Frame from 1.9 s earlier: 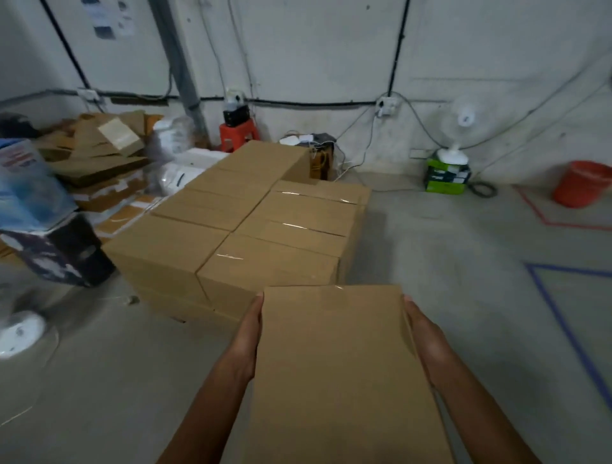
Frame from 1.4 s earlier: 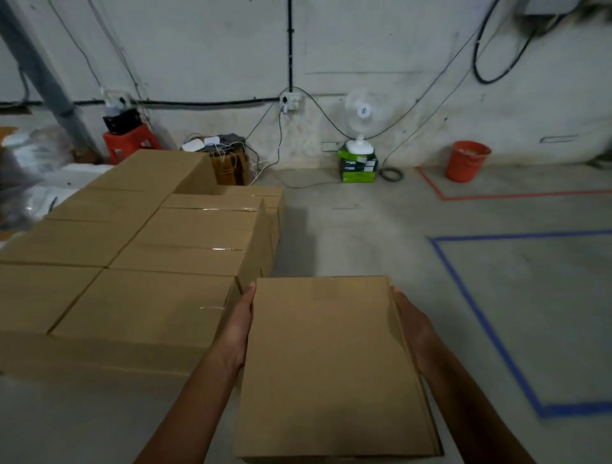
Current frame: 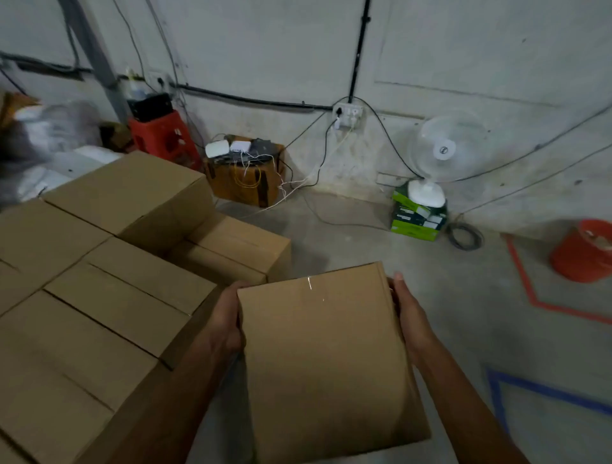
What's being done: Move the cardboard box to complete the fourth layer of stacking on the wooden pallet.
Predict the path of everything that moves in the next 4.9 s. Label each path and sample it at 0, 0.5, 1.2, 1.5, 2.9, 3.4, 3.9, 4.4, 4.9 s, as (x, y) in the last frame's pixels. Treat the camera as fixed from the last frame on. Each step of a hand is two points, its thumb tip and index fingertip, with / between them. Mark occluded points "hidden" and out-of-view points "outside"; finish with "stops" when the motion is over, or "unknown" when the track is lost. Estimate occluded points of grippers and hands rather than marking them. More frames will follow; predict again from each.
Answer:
brown cardboard box: (330, 362) (299, 281) (253, 251) (240, 258) (205, 256) (208, 256) (200, 252) stops
left hand: (254, 287)/(260, 297) (241, 228)/(250, 232) (227, 219)/(220, 231) (232, 260)/(239, 260) (221, 281)/(215, 287) (234, 286)/(198, 281) (224, 285)/(198, 279) (223, 286)/(199, 282) (219, 275)/(197, 280)
right hand: (394, 272)/(368, 281) (321, 198)/(309, 215) (273, 194)/(277, 204) (277, 217)/(276, 218) (253, 260)/(242, 243) (250, 285)/(225, 264) (236, 277)/(214, 258) (233, 277)/(212, 256) (234, 259)/(234, 244)

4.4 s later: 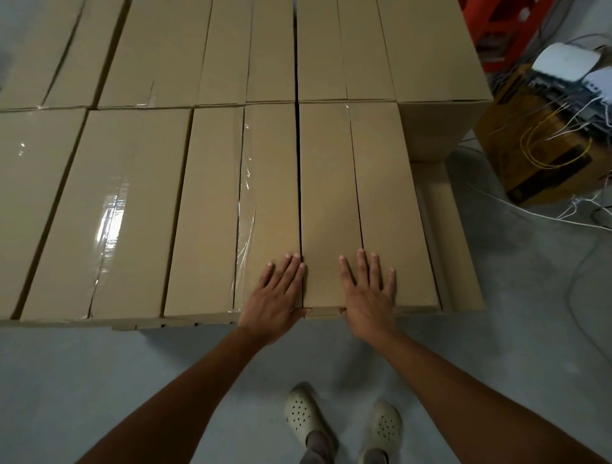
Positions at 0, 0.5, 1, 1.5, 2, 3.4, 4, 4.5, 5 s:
left hand: (309, 308)/(297, 265) (317, 295)/(296, 262) (343, 311)/(313, 248) outside unknown
right hand: (338, 305)/(345, 253) (365, 288)/(393, 265) (376, 287)/(410, 245) outside unknown

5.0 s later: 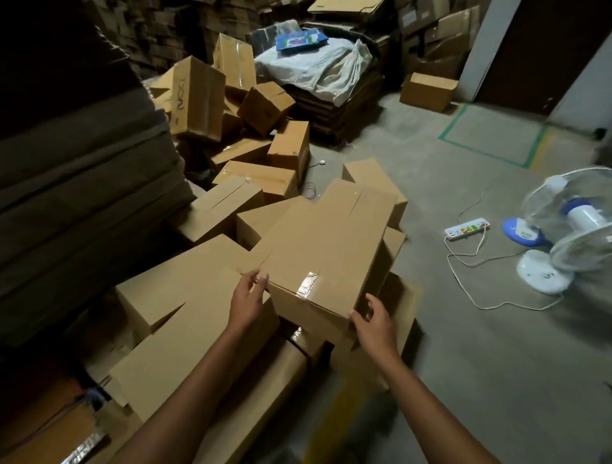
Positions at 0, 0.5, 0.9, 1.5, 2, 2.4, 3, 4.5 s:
brown cardboard box: (327, 251) (335, 259) (343, 253) (399, 337) outside outside hidden hidden
left hand: (265, 275)/(259, 269) (271, 251)/(271, 257) (284, 249)/(290, 256) (378, 241)/(392, 254) outside unknown
right hand: (351, 311)/(367, 293) (355, 295)/(362, 304) (358, 279)/(356, 286) (462, 332)/(496, 344) unknown

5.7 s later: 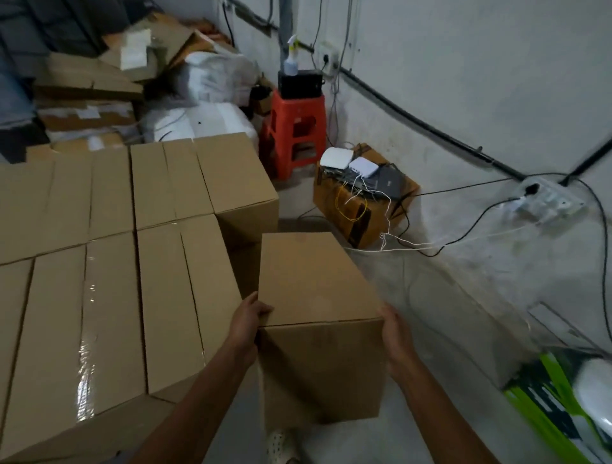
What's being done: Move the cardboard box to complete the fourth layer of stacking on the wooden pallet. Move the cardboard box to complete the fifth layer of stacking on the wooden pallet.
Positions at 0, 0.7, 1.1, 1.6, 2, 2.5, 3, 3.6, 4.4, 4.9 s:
brown cardboard box: (318, 323) (286, 296) (280, 295) (270, 272) (272, 270) stops
left hand: (269, 307)/(268, 292) (256, 341)/(278, 340) (248, 362)/(259, 373) (235, 341)/(252, 340) (252, 346)/(229, 351) (266, 354)/(243, 322) (262, 354)/(245, 320) (260, 336)/(246, 305) (310, 286)/(263, 264) outside
right hand: (377, 308)/(375, 305) (352, 322)/(341, 308) (345, 331)/(338, 325) (332, 311)/(326, 302) (318, 313)/(321, 287) (303, 333)/(284, 308) (299, 333)/(282, 306) (291, 323)/(290, 300) (359, 261)/(352, 220) (261, 435)/(234, 366)

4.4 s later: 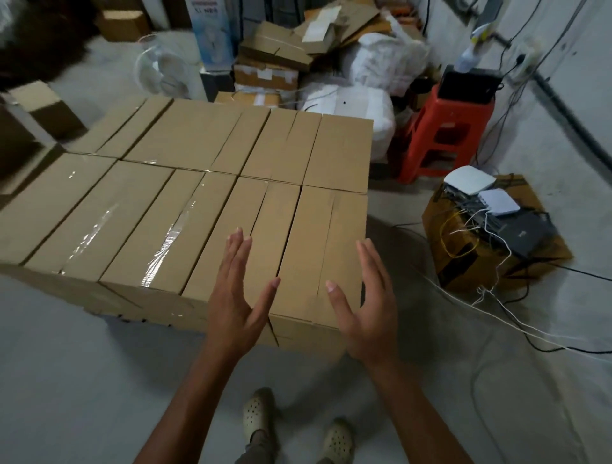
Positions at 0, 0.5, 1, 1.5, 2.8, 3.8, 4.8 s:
left hand: (275, 278)/(248, 236) (93, 375)/(63, 335) outside outside outside outside outside
right hand: (330, 282)/(358, 240) (147, 361)/(172, 301) outside outside outside outside outside

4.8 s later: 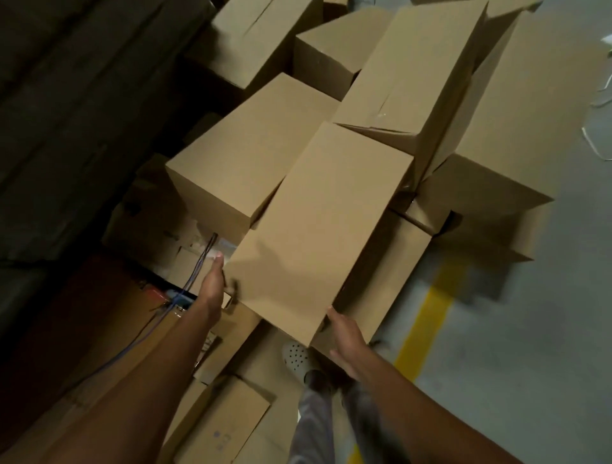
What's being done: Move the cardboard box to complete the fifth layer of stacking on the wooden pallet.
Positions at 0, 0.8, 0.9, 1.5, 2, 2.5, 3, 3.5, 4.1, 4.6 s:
brown cardboard box: (316, 230) (354, 273) (367, 292) (449, 323) outside hidden hidden hidden hidden hidden
left hand: (221, 256)/(231, 264) (265, 264)/(287, 270) (287, 258)/(318, 263) unknown
right hand: (330, 313)/(324, 319) (466, 303)/(458, 285) (526, 300)/(495, 274) unknown

